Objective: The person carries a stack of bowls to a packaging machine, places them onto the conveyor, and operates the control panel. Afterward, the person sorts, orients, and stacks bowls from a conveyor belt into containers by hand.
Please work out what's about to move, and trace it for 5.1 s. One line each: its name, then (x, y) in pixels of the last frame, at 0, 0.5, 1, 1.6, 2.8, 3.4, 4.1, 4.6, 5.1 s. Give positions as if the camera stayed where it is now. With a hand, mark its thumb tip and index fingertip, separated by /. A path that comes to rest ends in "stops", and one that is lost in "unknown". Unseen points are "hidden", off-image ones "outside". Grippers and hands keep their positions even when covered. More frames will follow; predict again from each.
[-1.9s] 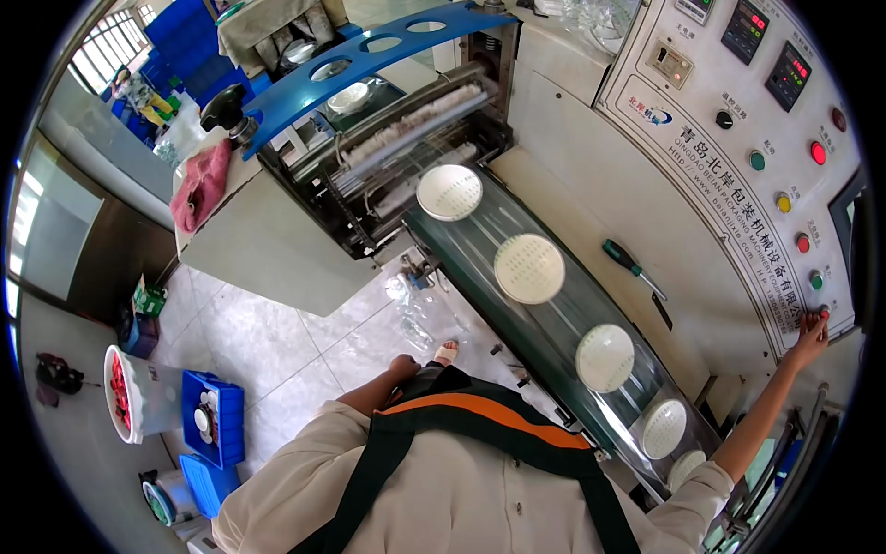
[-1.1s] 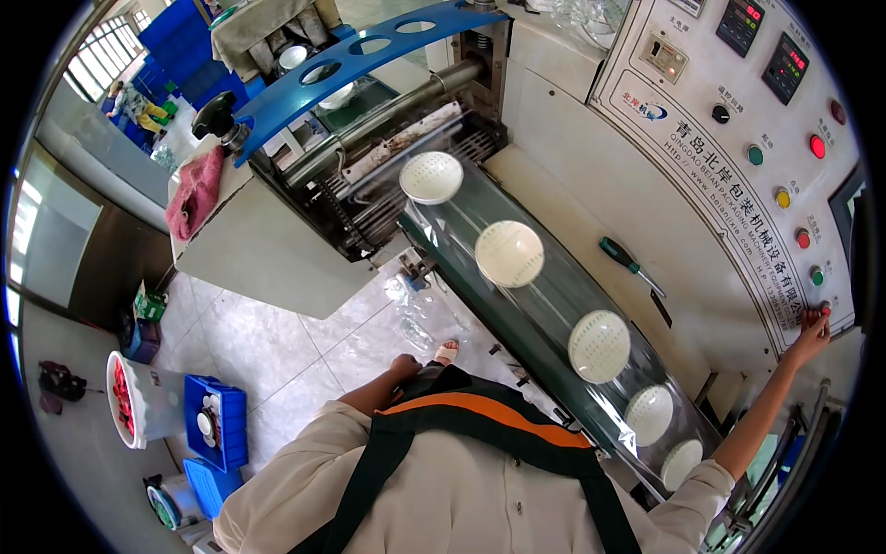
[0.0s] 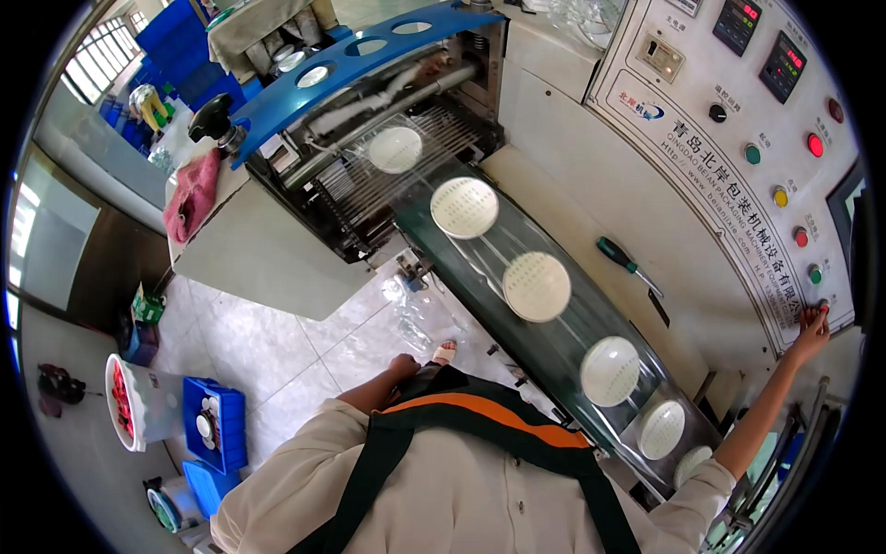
right hand: (821, 310)/(818, 311) (821, 310)/(819, 312) (821, 310)/(818, 314) (820, 309)/(816, 309) (819, 279)/(818, 278) (816, 278)/(816, 278) (815, 282)/(816, 278) (815, 282)/(816, 279) (813, 293)/(812, 290)

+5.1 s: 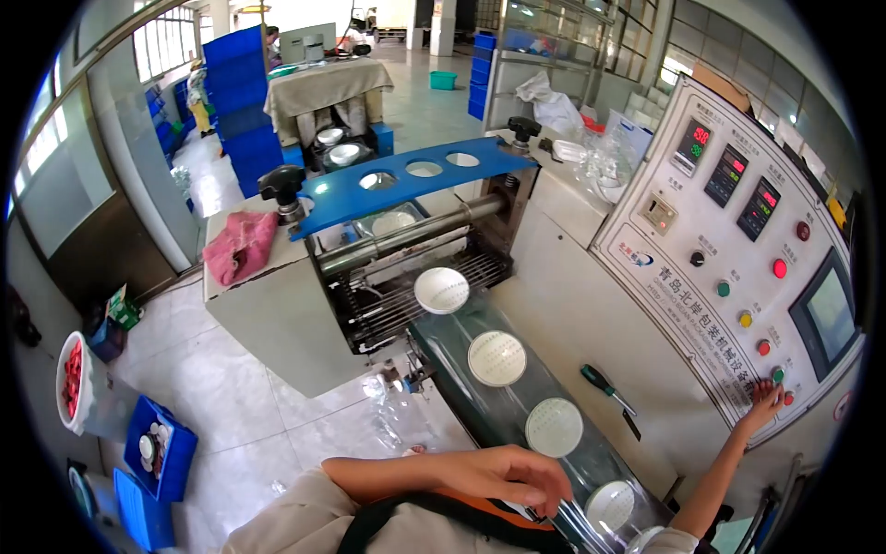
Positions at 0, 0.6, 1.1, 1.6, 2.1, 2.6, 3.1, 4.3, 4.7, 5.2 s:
left hand: (542, 499)/(565, 497) (548, 516)/(568, 509) (557, 515)/(575, 508) (556, 518)/(574, 512) (555, 516)/(572, 510) (559, 511)/(574, 506) (556, 513)/(572, 507) outside outside outside
right hand: (778, 389)/(778, 386) (789, 397)/(787, 395) (789, 397)/(787, 396) (788, 399)/(786, 398) (788, 399)/(786, 397) (788, 399)/(785, 399) (788, 400)/(785, 399) (466, 553)/(461, 539) outside outside

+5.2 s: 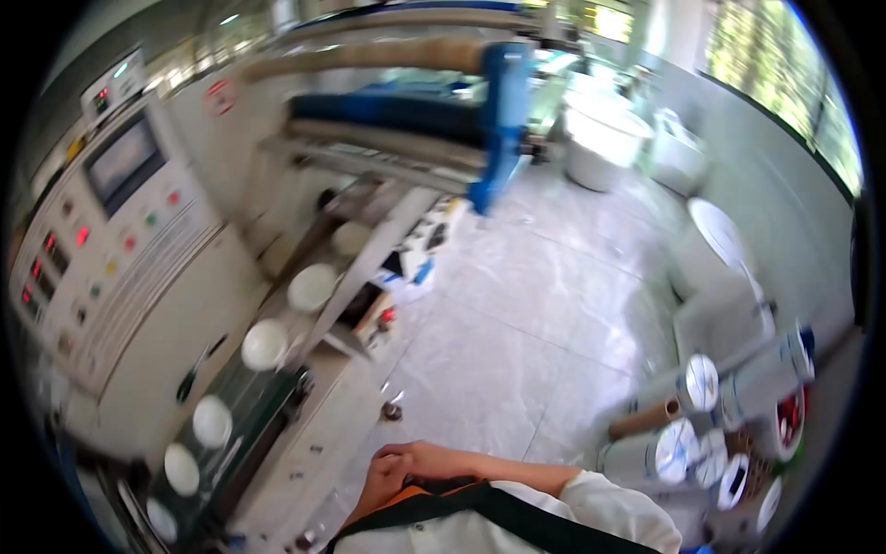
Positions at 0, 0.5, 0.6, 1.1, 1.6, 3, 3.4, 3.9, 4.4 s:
left hand: (413, 461)/(419, 473) (433, 461)/(434, 462) (429, 467)/(429, 466) (344, 457)/(354, 464) (290, 466)/(303, 475) (464, 430)/(465, 437) (635, 362)/(624, 374) (678, 258)/(670, 263) (642, 236)/(635, 235)
right hand: (394, 464)/(378, 458) (414, 464)/(398, 460) (411, 472)/(397, 469) (331, 468)/(324, 468) (275, 467)/(279, 469) (441, 435)/(429, 431) (602, 363)/(589, 367) (667, 267)/(662, 269) (689, 223)/(686, 226)

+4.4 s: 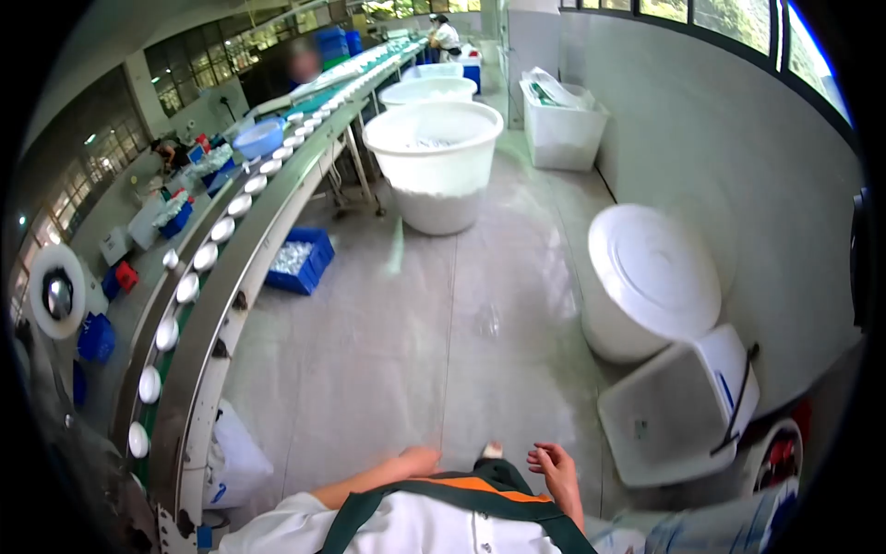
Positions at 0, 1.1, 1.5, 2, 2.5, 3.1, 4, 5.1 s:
left hand: (444, 472)/(437, 461) (532, 195)/(527, 196) (526, 151)/(520, 155) (530, 112)/(527, 113) (517, 95)/(514, 98) (498, 79)/(495, 81) (458, 69)/(457, 71) (375, 59)/(372, 59)
right hand: (540, 450)/(536, 445) (557, 182)/(554, 186) (536, 116)/(534, 117) (534, 103)/(534, 106) (530, 86)/(529, 87) (505, 75)/(504, 77) (455, 56)/(451, 57) (360, 69)/(355, 66)

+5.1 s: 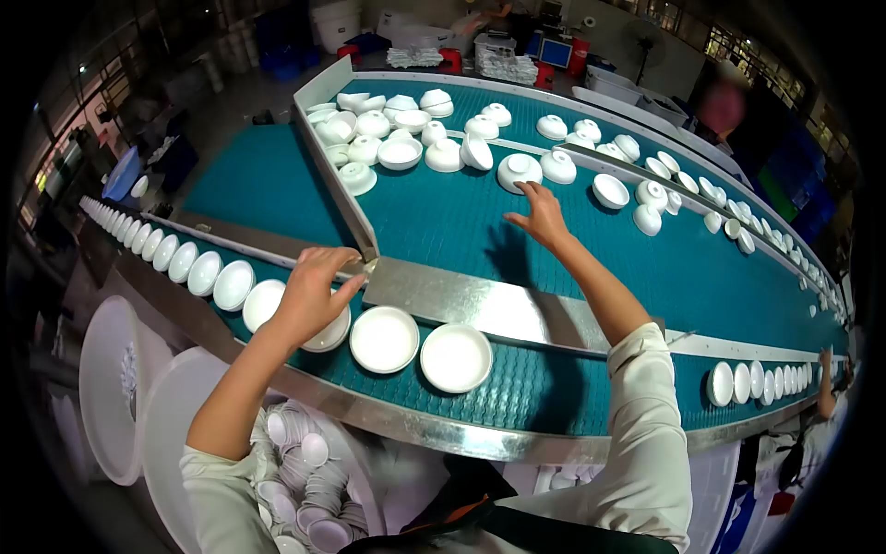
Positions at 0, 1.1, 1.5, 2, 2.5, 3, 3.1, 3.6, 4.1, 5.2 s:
white ceramic bowl: (519, 172) (528, 248) (519, 282) (388, 325) (329, 319) (276, 300) stops
white ceramic bowl: (399, 152) (390, 147) (423, 267) (326, 308) (246, 286) stops
white ceramic bowl: hidden (553, 210) (553, 210) (553, 210) (472, 228) (352, 325) (332, 324) (274, 299) (252, 305) (252, 305)
white ceramic bowl: hidden (538, 219) (538, 219) (538, 219) (538, 219) (397, 234) (389, 237) (368, 270) (301, 336) (253, 321)
white ceramic bowl: (611, 191) (611, 191) (611, 191) (611, 191) (611, 191) (611, 191) (611, 191) (611, 191) (611, 191) (329, 208)
left hand: (358, 280)/(354, 257) (406, 160)/(399, 157) (401, 319)/(402, 306) (347, 344)/(347, 308) (335, 315)/(335, 289) (337, 329)/(338, 333) (318, 326)/(317, 334) (269, 299)/(260, 295) (286, 318)/(286, 309) (265, 355)/(254, 349)
right hand: (505, 216)/(517, 183) (545, 274)/(538, 260) (530, 319)/(527, 307) (445, 242)/(436, 215) (479, 218)/(479, 209) (394, 255)/(397, 217) (387, 256)/(388, 220) (360, 251)/(365, 250) (321, 261)/(324, 262) (343, 212)/(340, 211)

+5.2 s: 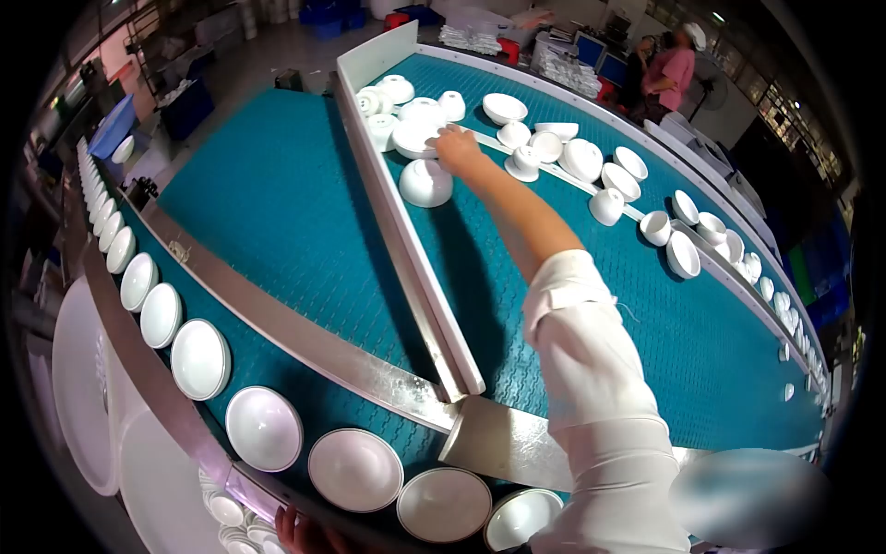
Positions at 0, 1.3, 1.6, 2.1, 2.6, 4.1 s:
white ceramic bowl: (418, 136) hidden (651, 360) (651, 360) (590, 316) (631, 517)
white ceramic bowl: (425, 183) (425, 183) (425, 183) (425, 183) (586, 347) (658, 431)
white ceramic bowl: hidden (586, 198) (593, 275) (582, 424) stops
left hand: (329, 533)/(300, 522) (320, 499)/(303, 485) (341, 503)/(321, 490) (590, 348)/(576, 319) (548, 310)/(542, 299) (625, 541)/(629, 521)
right hand: (444, 154)/(436, 146) (585, 220)/(587, 216) (611, 320)/(617, 307) (621, 422)/(632, 391) (633, 375)/(634, 359) (642, 524)/(636, 514)

